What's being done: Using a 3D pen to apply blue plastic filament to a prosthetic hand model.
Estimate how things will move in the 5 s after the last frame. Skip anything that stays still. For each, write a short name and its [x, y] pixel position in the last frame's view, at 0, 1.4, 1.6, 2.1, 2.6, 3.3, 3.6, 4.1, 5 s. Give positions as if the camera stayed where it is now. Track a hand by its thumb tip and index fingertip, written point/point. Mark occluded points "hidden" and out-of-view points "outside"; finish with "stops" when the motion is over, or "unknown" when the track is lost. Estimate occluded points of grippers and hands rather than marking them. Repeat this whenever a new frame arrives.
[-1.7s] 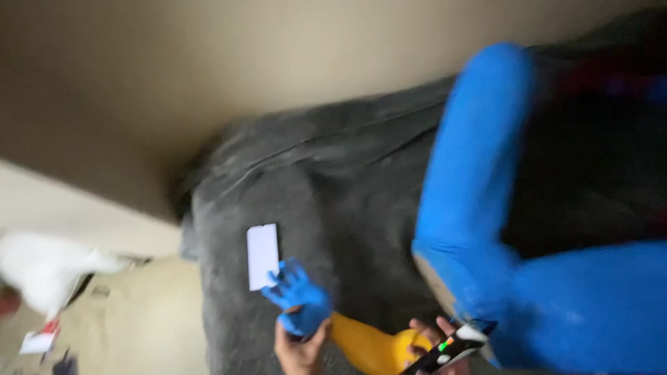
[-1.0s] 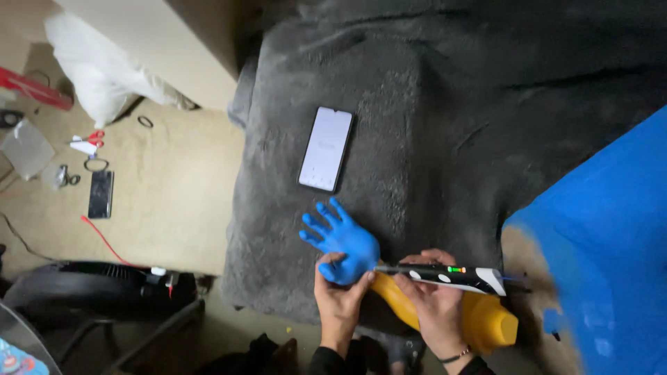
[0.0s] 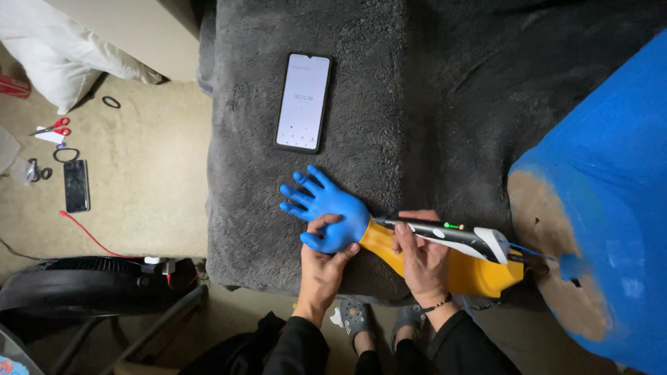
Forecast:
black and white 3D pen: [446, 233] [439, 238] [438, 239] [437, 242] [437, 243] [439, 234] [439, 231] [439, 232] [434, 256]
right hand: [399, 225]/[402, 219] [391, 231]/[396, 221] [391, 231]/[395, 223] [389, 233]/[394, 225] [389, 235]/[393, 227] [391, 229]/[397, 220] [392, 224]/[397, 217] [393, 226]/[397, 218] [386, 244]/[393, 232]

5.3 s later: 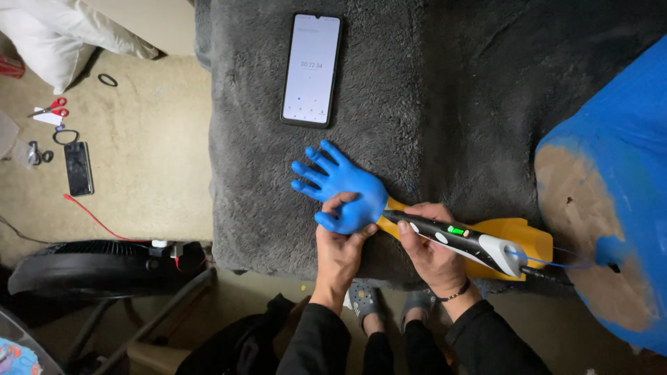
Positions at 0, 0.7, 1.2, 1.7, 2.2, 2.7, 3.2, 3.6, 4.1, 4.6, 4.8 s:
black and white 3D pen: [453, 237] [452, 251] [454, 250] [459, 244] [455, 247] [452, 247] [457, 239] [460, 225] [457, 211] stops
right hand: [401, 225]/[410, 212] [400, 236]/[411, 223] [401, 237]/[411, 222] [406, 229]/[416, 214] [403, 232]/[414, 217] [401, 231]/[410, 218] [405, 225]/[414, 211] [409, 213]/[416, 202] [408, 204]/[413, 195] stops

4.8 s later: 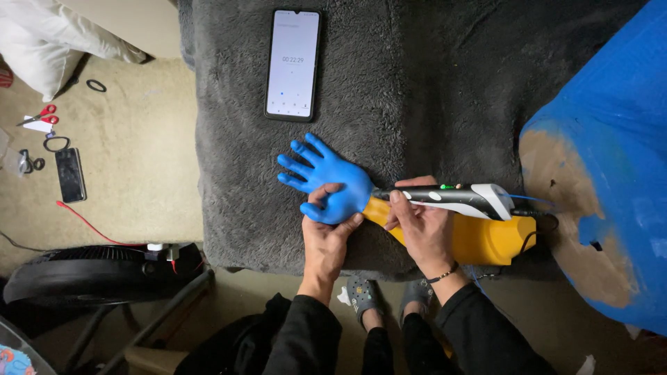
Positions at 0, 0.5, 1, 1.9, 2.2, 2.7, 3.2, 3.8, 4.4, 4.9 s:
black and white 3D pen: [443, 197] [438, 192] [440, 204] [432, 220] [439, 215] [445, 209] [443, 204] [442, 215] [433, 225] [443, 221]
right hand: [395, 195]/[399, 187] [393, 189]/[397, 180] [392, 200]/[396, 191] [385, 214]/[392, 206] [392, 210]/[397, 200] [397, 203]/[402, 193] [397, 197]/[404, 188] [394, 210]/[400, 198] [386, 219]/[394, 208] [394, 214]/[400, 202]

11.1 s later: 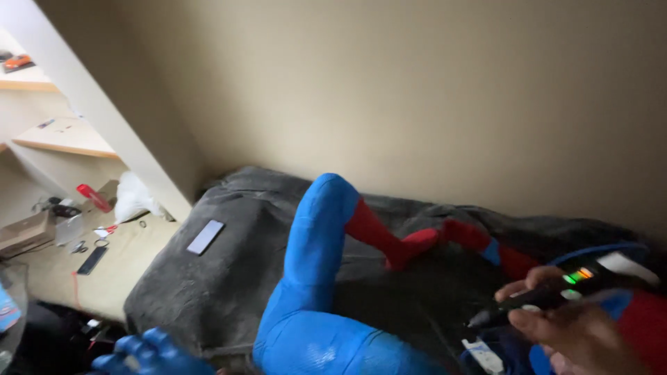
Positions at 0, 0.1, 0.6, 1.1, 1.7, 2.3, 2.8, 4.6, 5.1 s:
black and white 3D pen: [563, 288] [558, 306] outside [441, 372] outside outside outside [450, 374] [450, 374]
right hand: [516, 314]/[533, 296] [518, 322]/[521, 304] outside outside outside outside outside outside outside

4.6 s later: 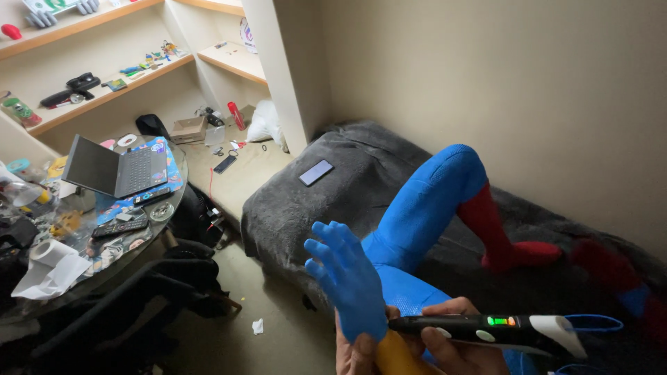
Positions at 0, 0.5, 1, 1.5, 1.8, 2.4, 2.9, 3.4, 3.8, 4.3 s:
blue prosthetic hand with yellow forearm: [380, 337] [380, 337] [382, 337] [382, 337] [379, 335] [378, 332] [381, 329] [381, 327] [385, 323] [388, 322]
black and white 3D pen: [486, 329] [486, 328] [491, 334] [492, 349] [493, 351] [466, 349] [438, 342] [431, 337] [430, 335] [441, 332]
left hand: [365, 328]/[356, 296] [363, 333]/[366, 294] [362, 334]/[366, 296] [350, 329]/[353, 286] [334, 325]/[363, 284] [355, 320]/[348, 271] [362, 320]/[352, 268] [360, 314]/[349, 267] [371, 312]/[349, 264] [384, 322]/[351, 262]
right hand: [428, 330]/[433, 317] [429, 328]/[429, 314] [430, 333]/[430, 319] [429, 334]/[437, 321] [422, 334]/[434, 321] [431, 344]/[422, 331] [422, 344]/[422, 340] [421, 344]/[424, 335] [419, 338]/[430, 342] [431, 327]/[437, 316]

